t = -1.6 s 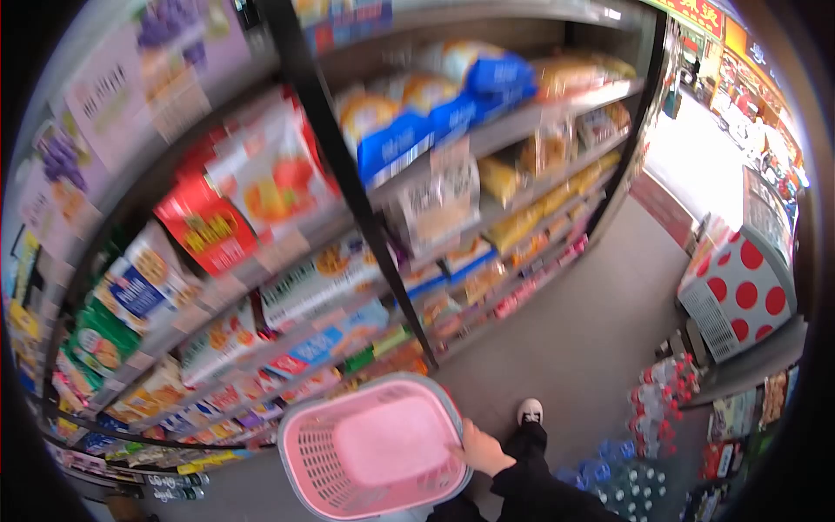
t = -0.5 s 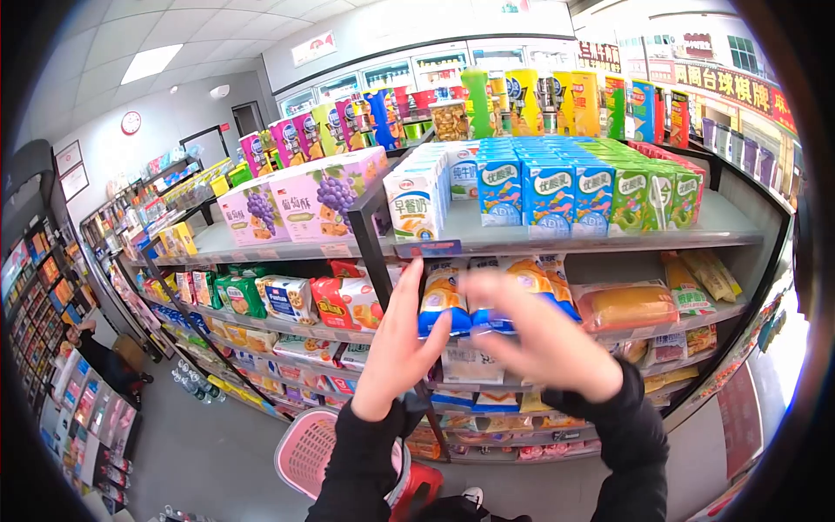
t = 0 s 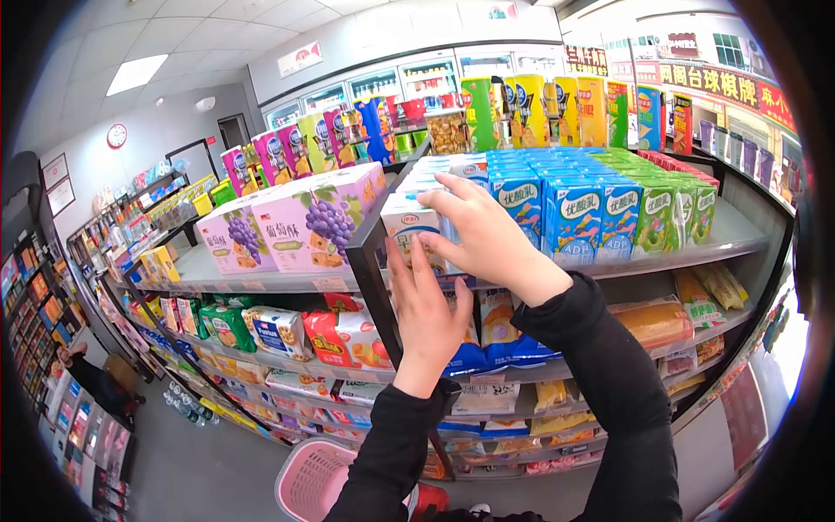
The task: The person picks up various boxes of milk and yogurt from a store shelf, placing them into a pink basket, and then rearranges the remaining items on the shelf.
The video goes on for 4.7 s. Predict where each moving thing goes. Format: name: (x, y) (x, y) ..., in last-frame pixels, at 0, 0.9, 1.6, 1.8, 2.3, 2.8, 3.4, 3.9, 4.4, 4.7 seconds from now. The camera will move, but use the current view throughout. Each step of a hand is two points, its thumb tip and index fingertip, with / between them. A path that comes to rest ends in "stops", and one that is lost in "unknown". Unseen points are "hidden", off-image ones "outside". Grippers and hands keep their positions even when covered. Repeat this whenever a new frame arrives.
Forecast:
white milk carton: (415, 232) (480, 484) (357, 489) (357, 484) (378, 487) (387, 488) stops
left hand: (455, 281)/(414, 238) (479, 499)/(466, 471) (356, 496)/(354, 480) (355, 488)/(349, 473) (376, 493)/(382, 484) (375, 499)/(371, 495) (378, 498)/(384, 481) (488, 271)/(474, 213) (450, 261)/(408, 218) (460, 268)/(408, 224)
right hand: (432, 233)/(427, 192) (507, 490)/(497, 466) (369, 493)/(364, 483) (367, 486)/(365, 481) (381, 490)/(385, 484) (386, 498)/(389, 493) (441, 495)/(431, 489) (527, 250)/(516, 226) (436, 198)/(429, 181) (427, 208)/(425, 182)

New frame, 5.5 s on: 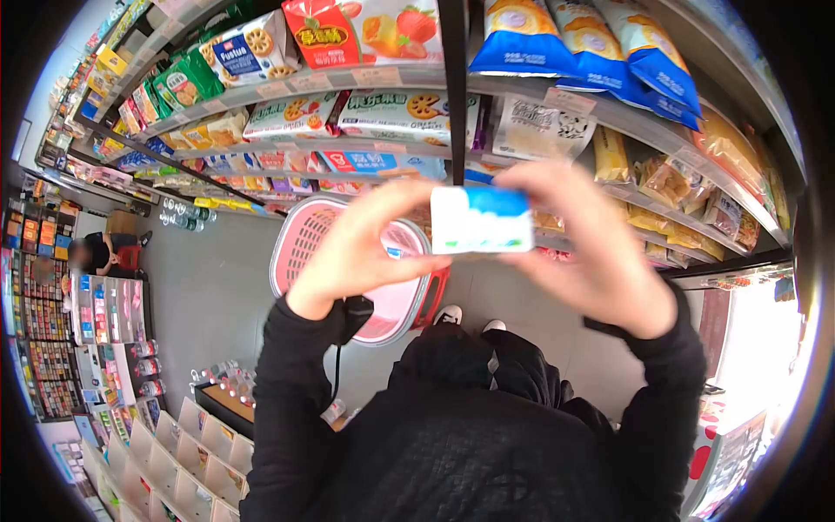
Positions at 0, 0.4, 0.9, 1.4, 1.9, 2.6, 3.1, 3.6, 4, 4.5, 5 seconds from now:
pink plastic basket: (350, 274) (350, 274) (350, 274) (350, 274) (350, 274) (350, 274) (350, 274) (350, 274) (350, 274) (350, 274) (352, 237)
white milk carton: (481, 219) (379, 286) (377, 274) (389, 277) stops
white milk carton: hidden hidden hidden hidden outside outside hidden (677, 84) (417, 268) (382, 289) (389, 293)
left hand: (440, 263)/(448, 195) (370, 296)/(374, 271) (380, 278)/(378, 267) (381, 291)/(364, 269) (399, 283)/(413, 257) unknown
right hand: (517, 249)/(509, 180) (395, 291)/(385, 276) (380, 274)/(382, 268) (383, 283)/(388, 285) (469, 312)/(453, 287) unknown

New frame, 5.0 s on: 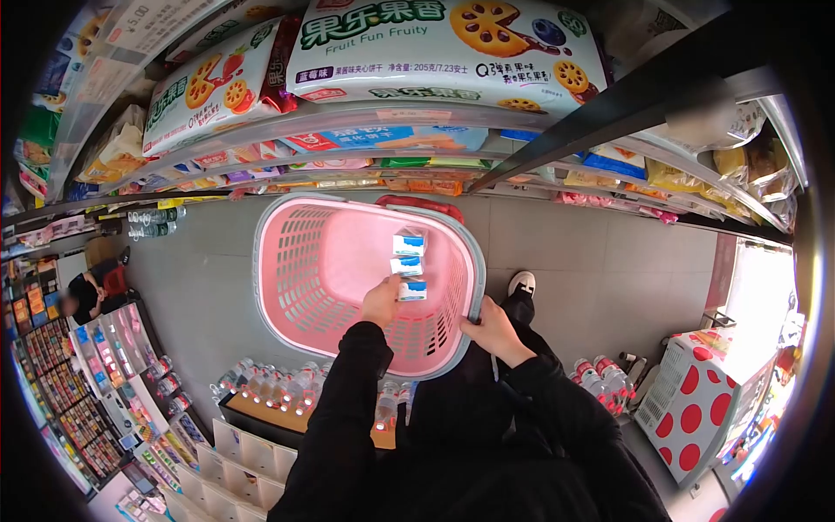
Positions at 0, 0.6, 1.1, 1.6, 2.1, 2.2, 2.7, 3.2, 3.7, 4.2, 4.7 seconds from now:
white milk carton: hidden hidden hidden hidden hidden hidden hidden (401, 335) (395, 315) (398, 308) (398, 308)
left hand: (398, 298)/(397, 283) (399, 307)/(380, 278) unknown
right hand: (458, 321)/(475, 310) (480, 335)/(501, 303) unknown

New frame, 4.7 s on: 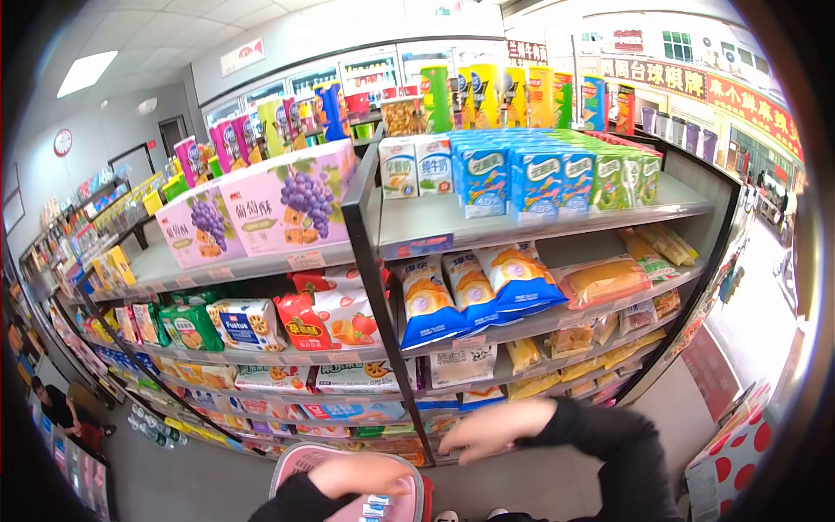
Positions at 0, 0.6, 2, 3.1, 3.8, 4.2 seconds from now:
blue yogurt drink carton: (484, 181) (475, 172) (338, 485) hidden hidden hidden
blue yogurt drink carton: hidden hidden hidden (475, 176) (468, 163) (474, 160)
left hand: (408, 491)/(416, 478) (485, 191)/(448, 148) (339, 491)/(333, 477) (406, 475)/(411, 457) (464, 194)/(449, 167) (484, 181)/(468, 138)
right hand: (466, 465)/(447, 454) (503, 169)/(495, 150) (343, 482)/(339, 477) (428, 462)/(409, 456) (476, 151)/(477, 146) (481, 164)/(480, 154)

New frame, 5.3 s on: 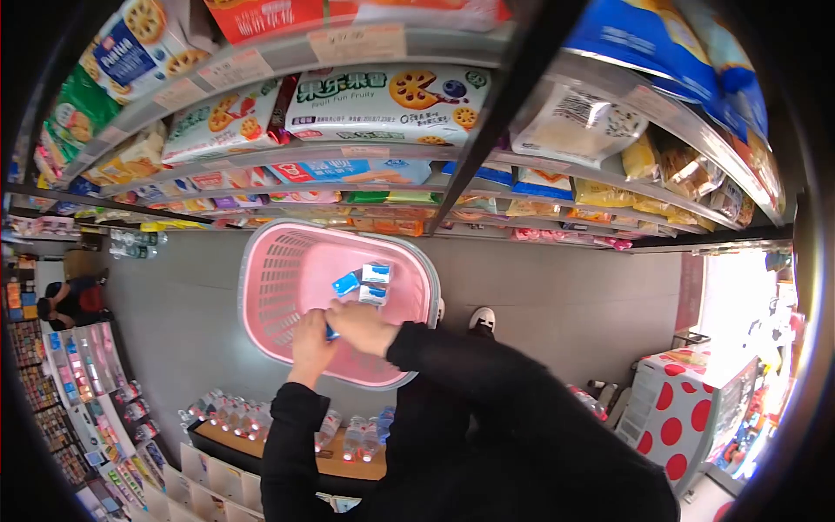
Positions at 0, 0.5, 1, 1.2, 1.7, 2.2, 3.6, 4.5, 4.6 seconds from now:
blue yogurt drink carton: (331, 326) (331, 311) (340, 309) stops
blue yogurt drink carton: hidden hidden hidden hidden hidden hidden hidden (337, 348) (317, 326)
left hand: (336, 334)/(326, 318) (342, 316)/(334, 305) (355, 322)/(345, 302) (398, 317)/(406, 305) unknown
right hand: (341, 326)/(336, 317) (331, 308)/(331, 302) (399, 332)/(394, 324) (508, 353)/(493, 328) unknown

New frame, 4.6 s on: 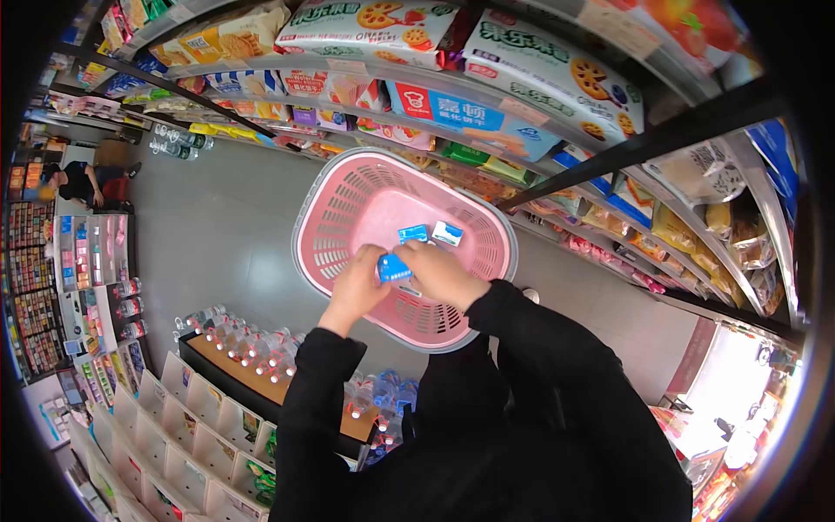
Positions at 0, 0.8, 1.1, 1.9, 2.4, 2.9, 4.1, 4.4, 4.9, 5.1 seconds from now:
blue yogurt drink carton: (394, 268) (409, 218) stops
blue yogurt drink carton: hidden hidden hidden hidden hidden (779, 337) (430, 297) (435, 306) hidden hidden
left hand: (387, 280)/(387, 254) (402, 233)/(401, 206) (397, 247)/(391, 224) unknown
right hand: (415, 274)/(400, 254) (421, 225)/(417, 207) (433, 266)/(430, 258) unknown

